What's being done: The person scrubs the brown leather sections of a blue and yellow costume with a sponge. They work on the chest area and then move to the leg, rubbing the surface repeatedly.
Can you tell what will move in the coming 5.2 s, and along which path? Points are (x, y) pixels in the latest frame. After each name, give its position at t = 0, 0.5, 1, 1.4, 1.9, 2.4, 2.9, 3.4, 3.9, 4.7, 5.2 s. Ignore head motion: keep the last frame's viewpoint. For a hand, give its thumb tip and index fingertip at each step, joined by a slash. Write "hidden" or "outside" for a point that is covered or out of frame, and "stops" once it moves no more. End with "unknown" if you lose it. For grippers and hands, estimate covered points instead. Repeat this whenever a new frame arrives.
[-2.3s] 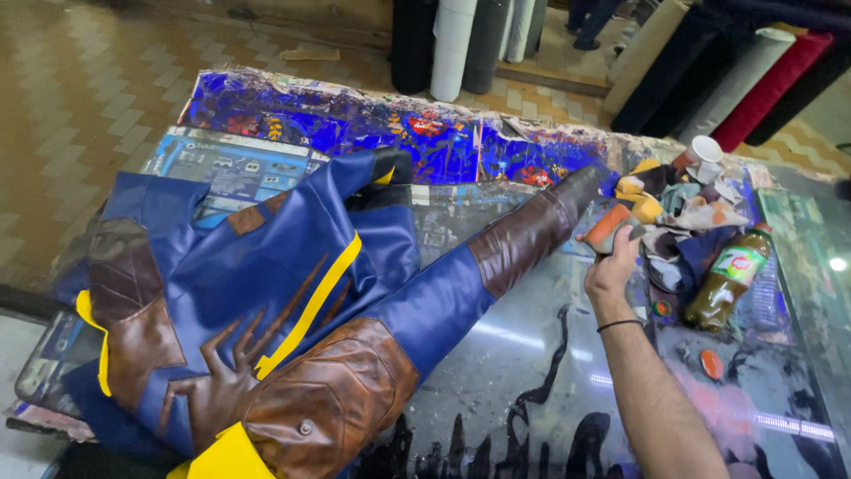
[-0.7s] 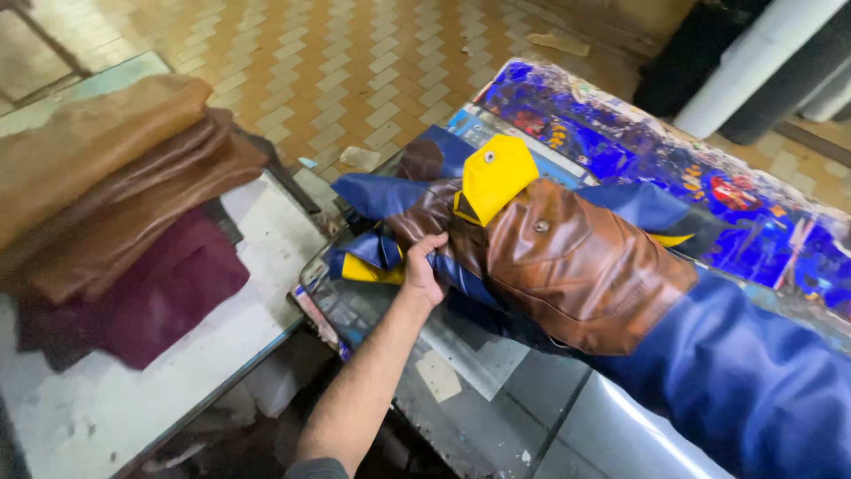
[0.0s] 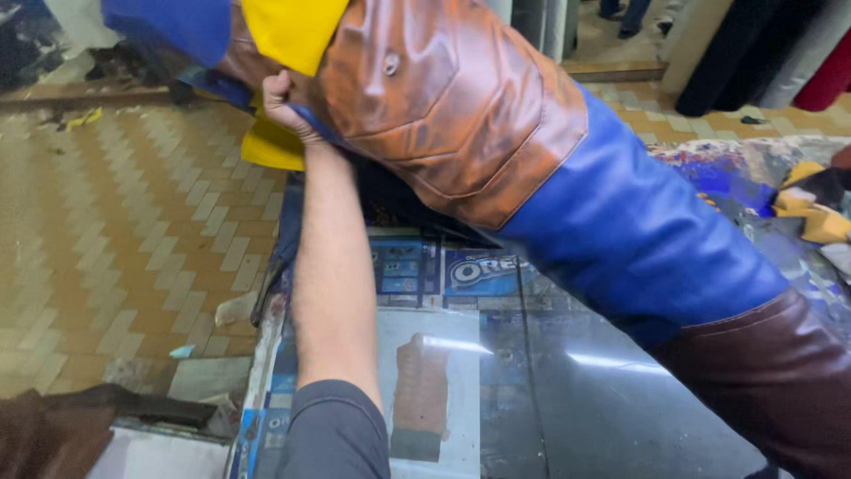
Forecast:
blue, brown and yellow leather jacket: (421, 326) (389, 331) (413, 384) (473, 383) (476, 382) (469, 398) (504, 435) (520, 453) stops
orange-stained sponge: hidden (789, 444) outside outside (842, 357) outside outside outside outside outside outside

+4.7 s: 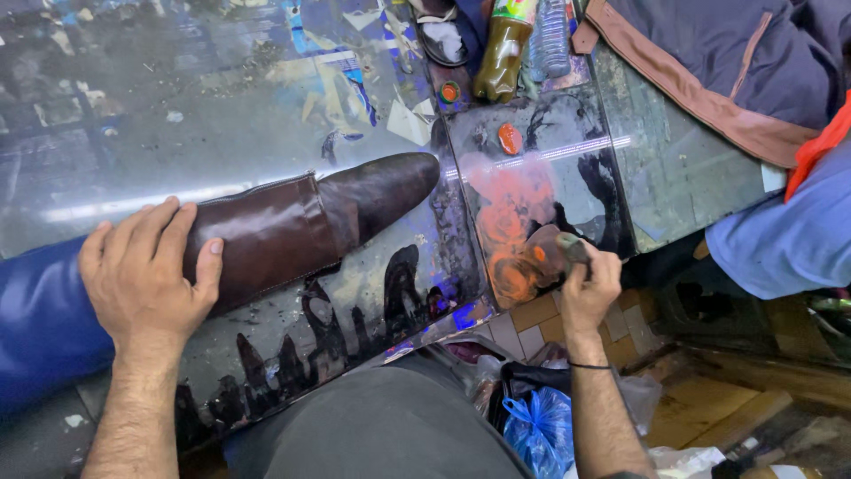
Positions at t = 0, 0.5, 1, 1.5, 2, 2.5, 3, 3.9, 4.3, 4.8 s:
blue, brown and yellow leather jacket: (47, 319) (47, 319) (47, 319) (47, 319) (47, 319) (47, 319) (47, 319) (47, 319) outside outside
orange-stained sponge: (565, 253) (551, 252) (530, 262) (574, 261) (556, 242) (548, 243) (542, 246) (556, 268) (580, 251) (560, 259)
left hand: (213, 238)/(185, 216) (213, 240)/(186, 219) (210, 243)/(185, 220) (214, 237)/(185, 214) (216, 236)/(188, 211) (217, 241)/(189, 210) (217, 243)/(190, 203) (213, 247)/(188, 211) (190, 242)/(186, 210) (174, 353)/(117, 290)
right hand: (570, 257)/(567, 244) (569, 265)/(552, 244) (561, 263)/(545, 248) (589, 262)/(569, 249) (570, 247)/(566, 234) (569, 257)/(557, 240) (558, 251)/(555, 239) (562, 270)/(553, 253) (576, 259)/(573, 241) (552, 261)/(547, 245)

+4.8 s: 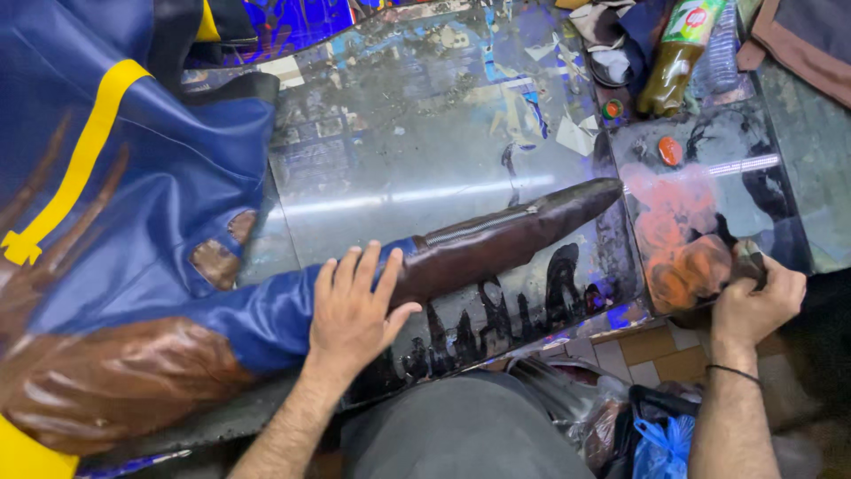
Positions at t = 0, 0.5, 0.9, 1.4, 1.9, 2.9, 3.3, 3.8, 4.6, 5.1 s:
blue, brown and yellow leather jacket: (153, 279) (147, 247) (158, 227) (159, 210) (171, 203) (172, 213) (166, 218) (165, 221) (172, 221) (184, 220)
orange-stained sponge: (747, 263) (695, 277) (599, 292) (520, 270) (514, 260) (538, 254) (519, 259) (433, 291) (514, 264) (536, 262)
left hand: (418, 306)/(395, 251) (405, 315)/(390, 269) (395, 304)/(377, 250) (343, 310)/(361, 261) (340, 317)/(356, 271) (358, 325)/(371, 288) (366, 332)/(371, 302) (370, 338)/(376, 312) (370, 337)/(376, 313) (370, 324)/(374, 300)
right hand: (737, 266)/(732, 249) (709, 275)/(706, 263) (595, 293)/(611, 281) (496, 278)/(506, 260) (503, 270)/(512, 254) (525, 256)/(537, 244) (506, 263)/(513, 251) (449, 286)/(455, 264) (521, 257)/(530, 249) (540, 262)/(549, 250)

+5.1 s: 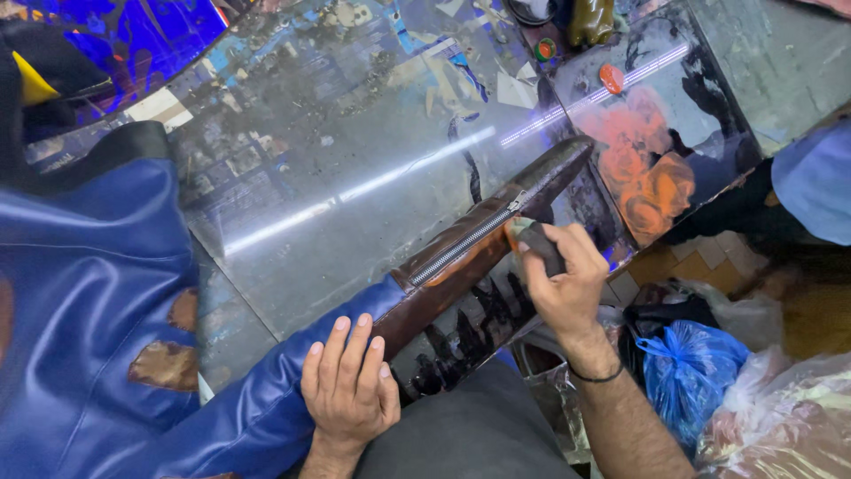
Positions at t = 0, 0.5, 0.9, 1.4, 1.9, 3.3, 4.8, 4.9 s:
blue, brown and yellow leather jacket: (120, 333) (136, 329) (138, 330) (133, 342) (154, 341) (182, 340) (187, 346) (188, 344)
orange-stained sponge: (532, 242) (537, 240) (540, 194) (527, 206) (514, 203) (506, 201) (509, 196) (498, 202)
left hand: (380, 362)/(377, 338) (387, 329)/(366, 293) (390, 311)/(363, 268) (387, 304)/(365, 268) (420, 320)/(373, 268) (373, 307)/(338, 213) (381, 313)/(345, 220) (381, 314)/(345, 221)
right hand: (536, 241)/(542, 227) (533, 245)/(538, 228) (533, 197)/(538, 179) (556, 208)/(519, 194) (547, 208)/(512, 194) (535, 205)/(504, 194) (534, 200)/(499, 192) (533, 196)/(498, 189)

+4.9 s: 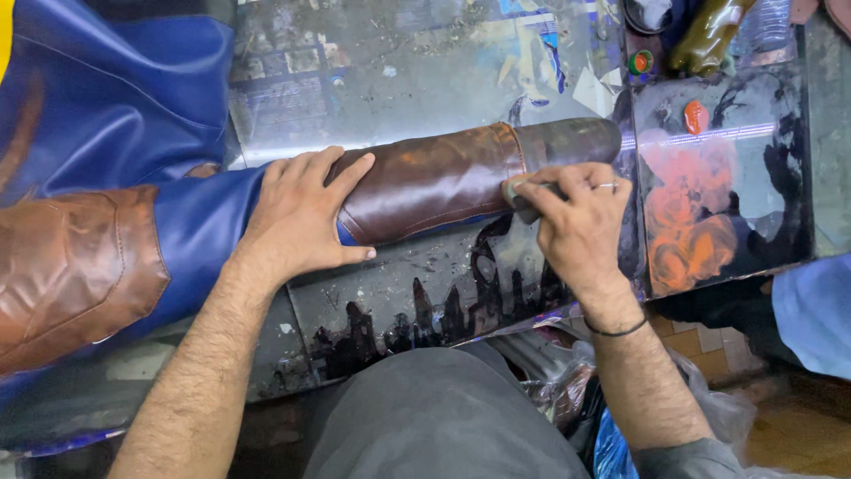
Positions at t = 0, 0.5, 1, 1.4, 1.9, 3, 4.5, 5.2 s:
blue, brown and yellow leather jacket: (173, 216) (174, 218) (179, 223) (177, 232) (181, 241) (176, 215) (154, 200) (149, 195)
orange-stained sponge: (523, 196) (526, 181) (523, 170) (533, 147) (535, 154) (521, 211) (532, 255) (504, 205)
left hand: (368, 261)/(366, 157) (370, 263)/(370, 165) (373, 265)/(377, 179) (370, 268)/(379, 191) (374, 275)/(388, 207) (371, 265)/(373, 174) (383, 272)/(381, 209) (368, 246)/(369, 164)
right hand: (560, 202)/(528, 182) (559, 180)/(527, 168) (556, 168)/(526, 159) (559, 154)/(524, 139) (564, 165)/(528, 151) (536, 220)/(512, 204) (545, 278)/(542, 240) (514, 230)/(487, 200)

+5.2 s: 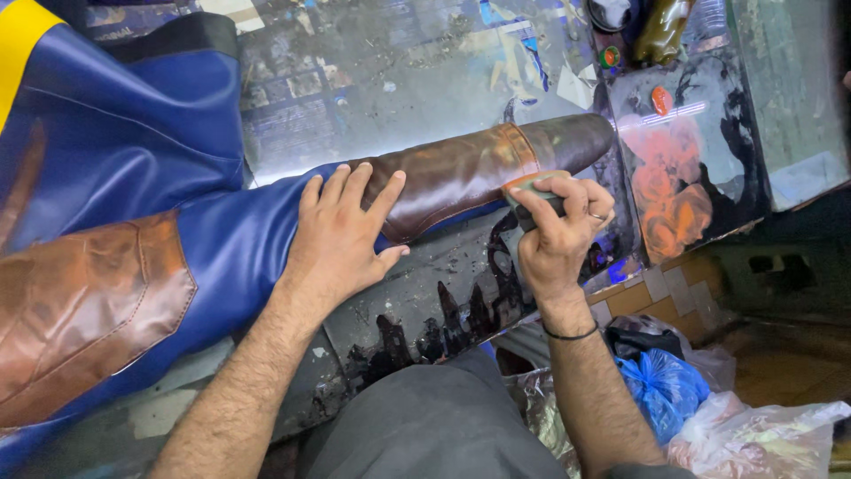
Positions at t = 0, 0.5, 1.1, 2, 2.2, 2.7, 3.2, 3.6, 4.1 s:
orange-stained sponge: (529, 197) (514, 201) (518, 204) (481, 221) (516, 208) (476, 225) (481, 223) (486, 203) (436, 220)
left hand: (403, 255)/(399, 175) (403, 253)/(399, 174) (403, 254)/(399, 175) (402, 258)/(402, 181) (402, 258)/(405, 182) (401, 261)/(406, 186) (400, 261)/(404, 181) (397, 259)/(403, 168) (394, 248)/(399, 153)
right hand: (539, 219)/(514, 195) (525, 217)/(500, 199) (532, 227)/(506, 200) (503, 236)/(472, 209) (522, 225)/(495, 195) (492, 246)/(462, 219) (507, 237)/(475, 212) (493, 223)/(461, 197) (464, 237)/(427, 215)

